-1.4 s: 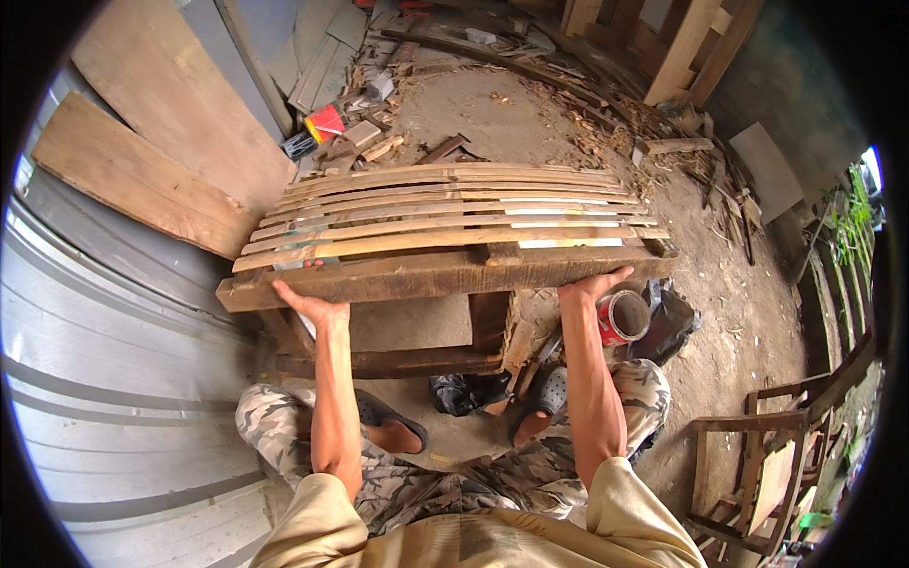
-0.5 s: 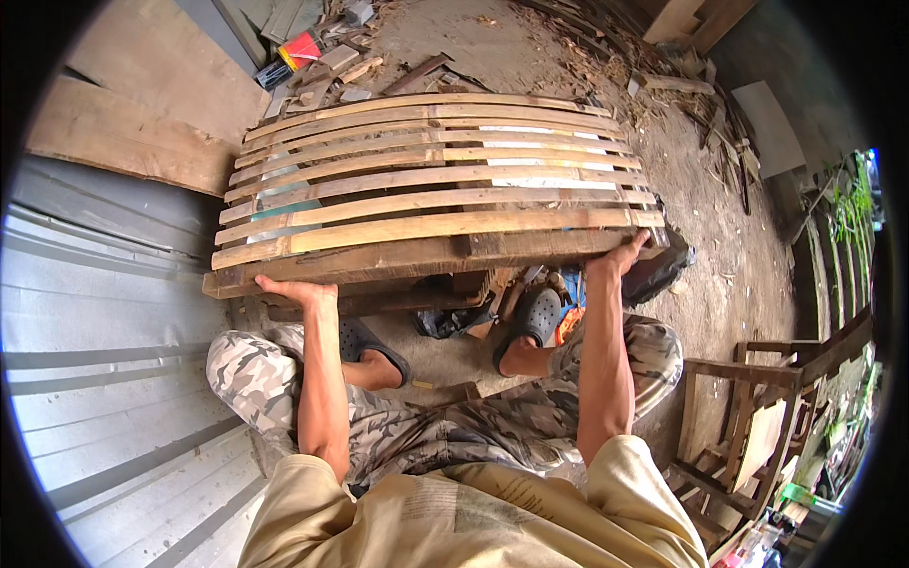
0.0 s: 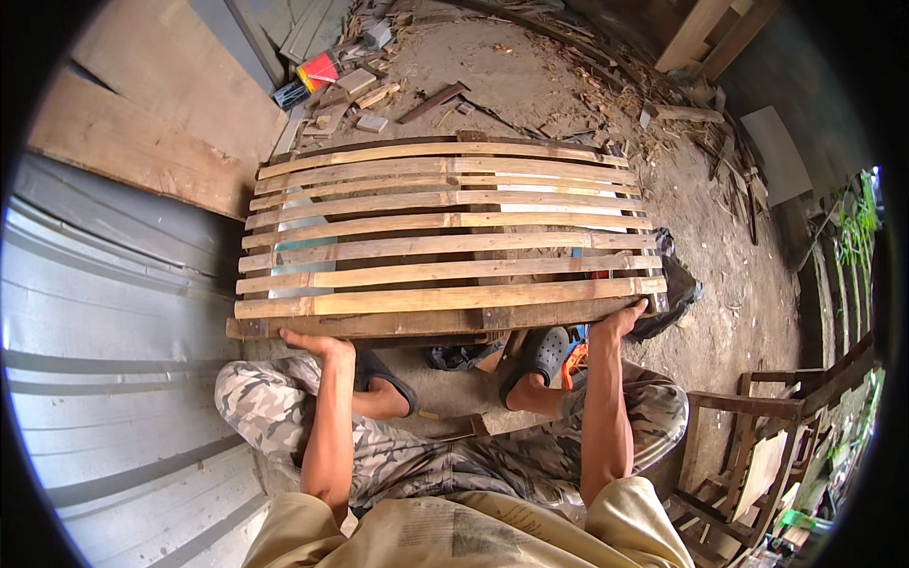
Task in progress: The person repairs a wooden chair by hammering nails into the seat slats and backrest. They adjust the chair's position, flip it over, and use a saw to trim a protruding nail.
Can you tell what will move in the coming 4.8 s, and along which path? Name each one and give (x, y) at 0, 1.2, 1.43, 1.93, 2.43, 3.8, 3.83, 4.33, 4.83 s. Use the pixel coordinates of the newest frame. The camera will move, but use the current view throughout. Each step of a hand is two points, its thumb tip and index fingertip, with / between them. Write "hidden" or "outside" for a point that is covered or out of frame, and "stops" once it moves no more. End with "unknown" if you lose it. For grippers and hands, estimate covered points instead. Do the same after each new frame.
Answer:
wooden chair with bamboo slats: (447, 239) (481, 239) (469, 221) (443, 176) (458, 217) (460, 239) (448, 238) (411, 228) (400, 228)
left hand: (280, 331)/(293, 299) (440, 136)/(415, 143) (439, 106)/(414, 113) (411, 108)/(379, 117) (422, 171)/(395, 173) (276, 239)/(270, 257) (273, 243)/(271, 261) (224, 242)/(240, 246) (230, 227)/(246, 226)
right hand: (649, 298)/(631, 281) (585, 326)/(554, 315) (589, 330)/(563, 307) (552, 269)/(530, 250) (533, 288)/(516, 295) (689, 257)/(670, 252) (690, 263)/(669, 254) (586, 242)/(610, 229) (566, 220)/(595, 238)

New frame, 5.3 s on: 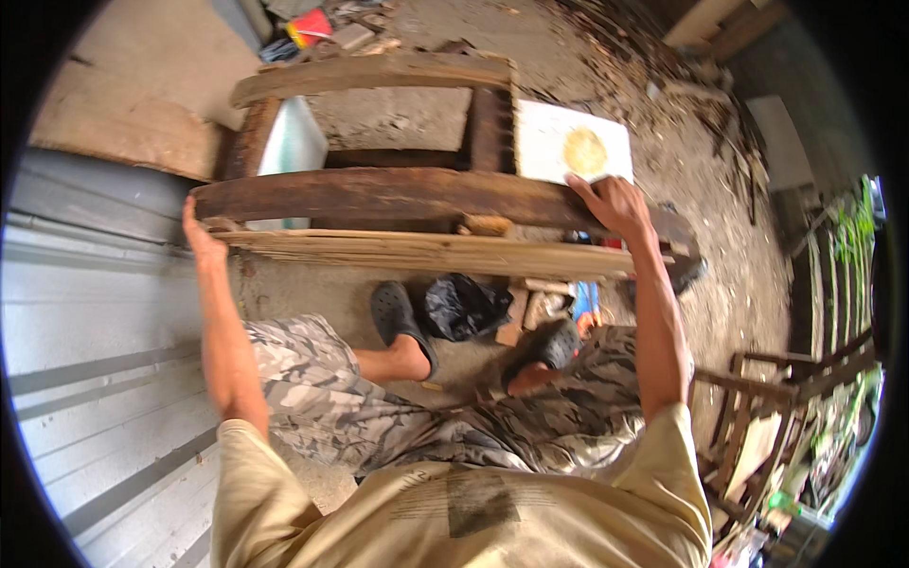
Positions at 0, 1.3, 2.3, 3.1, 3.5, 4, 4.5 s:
wooden chair with bamboo slats: (419, 185) (453, 202) (474, 230) (589, 237) (599, 260) (574, 260) (532, 253)
hand saw with orange handle: (585, 300) (585, 300) (585, 300) (575, 293) (601, 283) (671, 278) (667, 354)
left hand: (188, 196)/(204, 189) (589, 262)/(579, 198) (586, 297)/(590, 235) (648, 315)/(636, 255) (645, 318)/(667, 257) (659, 285)/(655, 251) (654, 268)/(633, 245)
right hand: (567, 179)/(604, 213) (645, 277)/(630, 264) (680, 278)/(661, 255) (564, 338)/(559, 346) (599, 324)/(598, 320) (671, 311)/(665, 303) (640, 399)/(643, 406)

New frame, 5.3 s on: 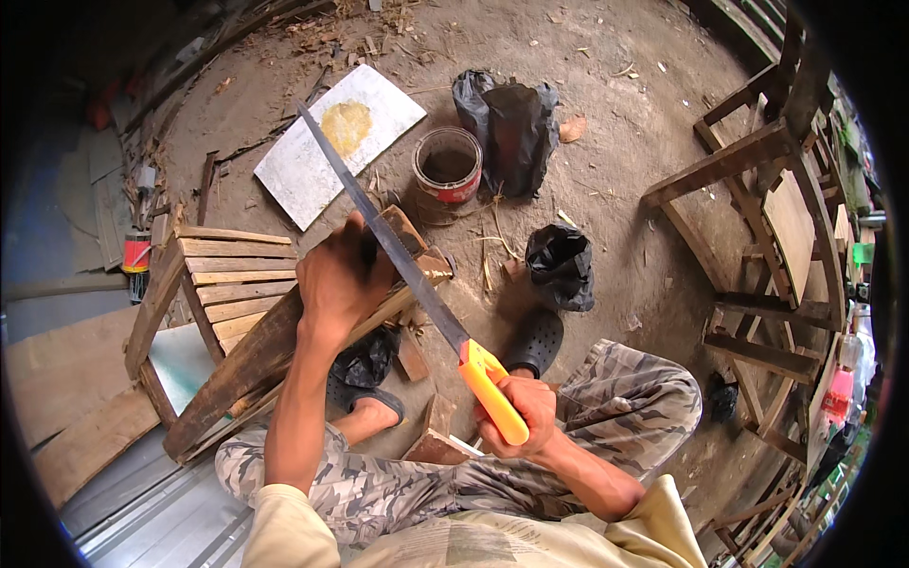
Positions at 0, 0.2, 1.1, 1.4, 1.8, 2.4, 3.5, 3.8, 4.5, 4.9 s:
hand saw with orange handle: (419, 284) (424, 275) (441, 299) (454, 312) (459, 307) (466, 293) (461, 271) (495, 326) (521, 314) (509, 324)
left hand: (389, 243)/(366, 240) (391, 234)/(368, 231) (374, 208)/(362, 202) (376, 208)/(363, 207) (388, 211)/(363, 219) (393, 212)/(361, 227) (385, 202)/(366, 232) (374, 188)/(362, 216) (366, 190)/(356, 223) (385, 197)/(359, 230)
right hand: (481, 414)/(486, 405) (473, 402)/(491, 363) (494, 424)/(504, 378) (509, 433)/(520, 388) (518, 435)/(520, 393) (514, 418)/(517, 371) (510, 402)/(507, 347) (543, 452)/(544, 399) (584, 444)/(591, 395) (557, 456)/(572, 419)

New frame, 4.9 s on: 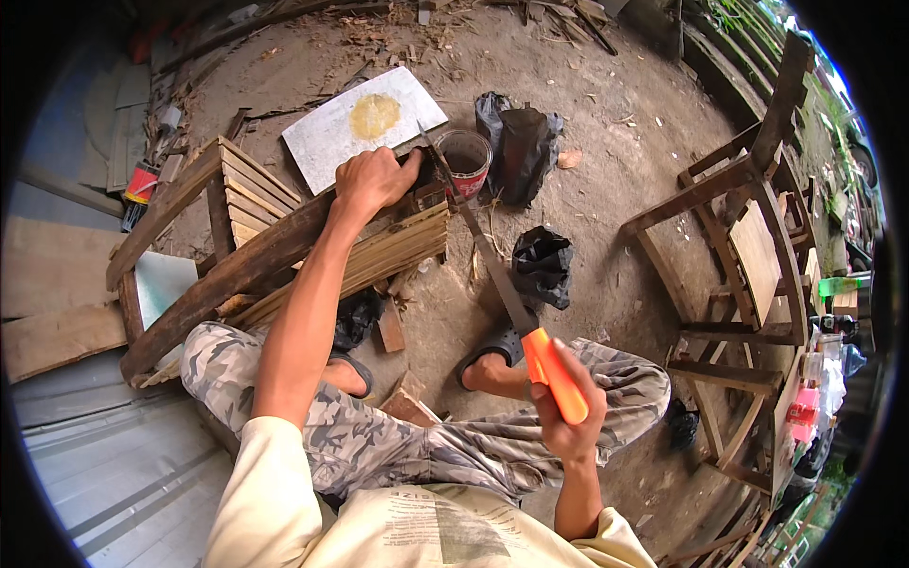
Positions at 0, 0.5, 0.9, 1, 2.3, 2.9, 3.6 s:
hand saw with orange handle: (500, 277) (489, 282) (468, 214) (486, 257) (456, 199) (481, 259) (447, 165)
left hand: (418, 154)/(385, 181) (416, 150)/(373, 173) (416, 153)/(376, 174) (418, 156)/(378, 180) (398, 152)/(380, 175) stops
right hand: (541, 384)/(558, 339) (522, 393)/(538, 352) (499, 308)/(514, 260) (524, 354)/(536, 304) (496, 295)/(502, 247) (519, 354)/(527, 310) (479, 258)/(485, 201)

